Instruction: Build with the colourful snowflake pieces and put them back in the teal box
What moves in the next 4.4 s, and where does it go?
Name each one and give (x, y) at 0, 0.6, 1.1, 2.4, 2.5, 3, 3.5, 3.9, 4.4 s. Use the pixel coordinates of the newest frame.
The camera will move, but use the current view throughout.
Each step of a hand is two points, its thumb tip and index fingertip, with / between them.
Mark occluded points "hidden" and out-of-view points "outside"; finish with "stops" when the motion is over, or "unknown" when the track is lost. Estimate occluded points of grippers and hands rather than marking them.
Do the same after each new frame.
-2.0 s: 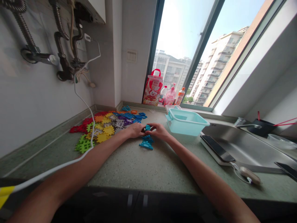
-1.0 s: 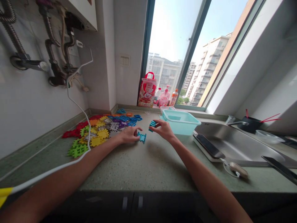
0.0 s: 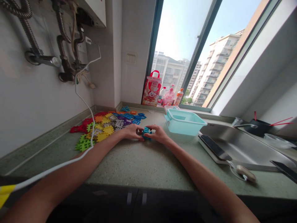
stack of teal snowflake pieces: (147, 131) (146, 131) (147, 134) (147, 133) (147, 132) (183, 112) hidden hidden hidden
left hand: (144, 141)/(143, 136) (145, 138)/(145, 134) (143, 140)/(146, 132) (145, 141)/(147, 123) (145, 141)/(147, 122) (146, 140)/(147, 122) (147, 138)/(146, 129) (137, 119)/(138, 115) (123, 109)/(124, 109)
right hand: (145, 135)/(145, 128) (145, 136)/(145, 126) (152, 134)/(151, 135) (148, 139)/(149, 135) (150, 137)/(150, 132) (183, 116)/(186, 113) (174, 116)/(172, 111) (151, 133)/(149, 131) (151, 132)/(148, 127)

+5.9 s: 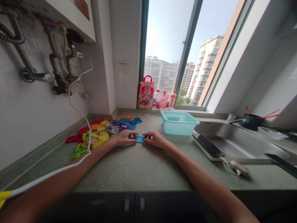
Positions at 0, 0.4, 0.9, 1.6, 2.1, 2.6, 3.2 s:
thin stack of teal snowflake pieces: (140, 139) (139, 139) (140, 139) (139, 139) (139, 139) (139, 139) (172, 112)
right hand: (143, 141)/(141, 136) (143, 141)/(141, 136) (144, 141)/(142, 138) (143, 142)/(142, 138) (143, 142)/(143, 135) (140, 145)/(140, 135) (171, 115)/(176, 110)

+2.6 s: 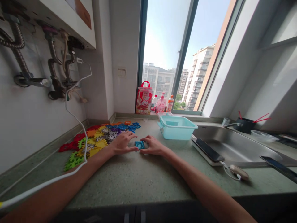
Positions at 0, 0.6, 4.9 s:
thin stack of teal snowflake pieces: (140, 145) (172, 117) hidden
left hand: (138, 150)/(138, 138) (138, 147)/(138, 137) (137, 144)/(133, 135)
right hand: (140, 152)/(140, 141) (171, 120)/(175, 115) unknown

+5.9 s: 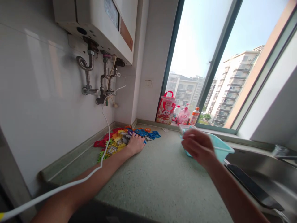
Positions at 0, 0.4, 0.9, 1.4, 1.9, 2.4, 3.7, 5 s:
stack of blue snowflake pieces: (144, 142) (153, 149) (156, 151) (157, 150) (171, 154) (171, 154) (165, 157) (167, 162)
left hand: (145, 144)/(143, 141) (153, 151)/(155, 147) (133, 131)/(131, 131) (139, 131)/(140, 127) (149, 138)/(147, 132) (158, 151)/(156, 144) (157, 169)/(161, 160) (155, 151)/(154, 145)
right hand: (177, 142)/(175, 143) (157, 154)/(155, 146) (158, 154)/(157, 152) (159, 152)/(158, 149) unknown

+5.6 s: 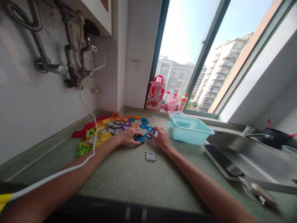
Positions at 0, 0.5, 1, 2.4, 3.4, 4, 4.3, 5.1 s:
stack of blue snowflake pieces: (153, 132) (155, 134) (144, 142) (196, 124) hidden hidden hidden hidden
stack of blue snowflake pieces: (144, 122) (144, 122) (144, 122) (149, 128) (150, 136) (152, 140) (153, 139) (150, 143)
grey snowflake piece: (161, 140) (161, 140) (161, 140) (161, 140) (165, 138) (140, 120) stops
left hand: (141, 144)/(143, 137) (141, 145)/(143, 131) (140, 149)/(143, 132) (155, 129)/(150, 123) (153, 148)/(155, 140) (144, 140)/(147, 138) (141, 138)/(144, 139) (141, 136)/(143, 135)
right hand: (150, 132)/(152, 131) (151, 136)/(152, 132) (144, 146)/(144, 140) (189, 123)/(192, 122) (163, 137)/(163, 138) (157, 143)/(152, 139) (156, 142)/(154, 139) (153, 148)/(148, 143)

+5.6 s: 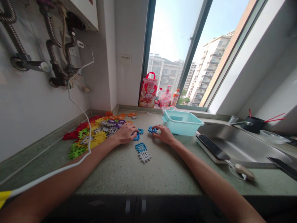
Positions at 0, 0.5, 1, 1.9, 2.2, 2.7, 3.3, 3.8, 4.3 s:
stack of blue snowflake pieces: (152, 130) (146, 133) (149, 132) (145, 136) (145, 136) (153, 123) (181, 112) (177, 117) hidden
single teal-blue snowflake piece: (141, 147) (141, 147) (141, 147) (141, 147) (142, 148) (140, 139) (143, 140) stops
grey snowflake piece: (144, 157) (144, 157) (144, 157) (144, 157) (144, 157) (144, 157) (144, 157) (144, 157) (135, 147)
left hand: (137, 134)/(139, 134) (135, 132)/(138, 132) (133, 140)/(132, 136) (136, 137)/(134, 135) (139, 145)/(136, 136) (139, 133)/(134, 133) (143, 148)/(137, 141) (141, 154)/(140, 142) (133, 143)/(131, 134)
right hand: (154, 134)/(152, 129) (148, 135)/(147, 132) (150, 136)/(149, 132) (147, 140)/(146, 136) (148, 141)/(146, 136) (156, 127)/(154, 123) (180, 115)/(183, 113) (178, 116)/(180, 113) (148, 142)/(146, 136)

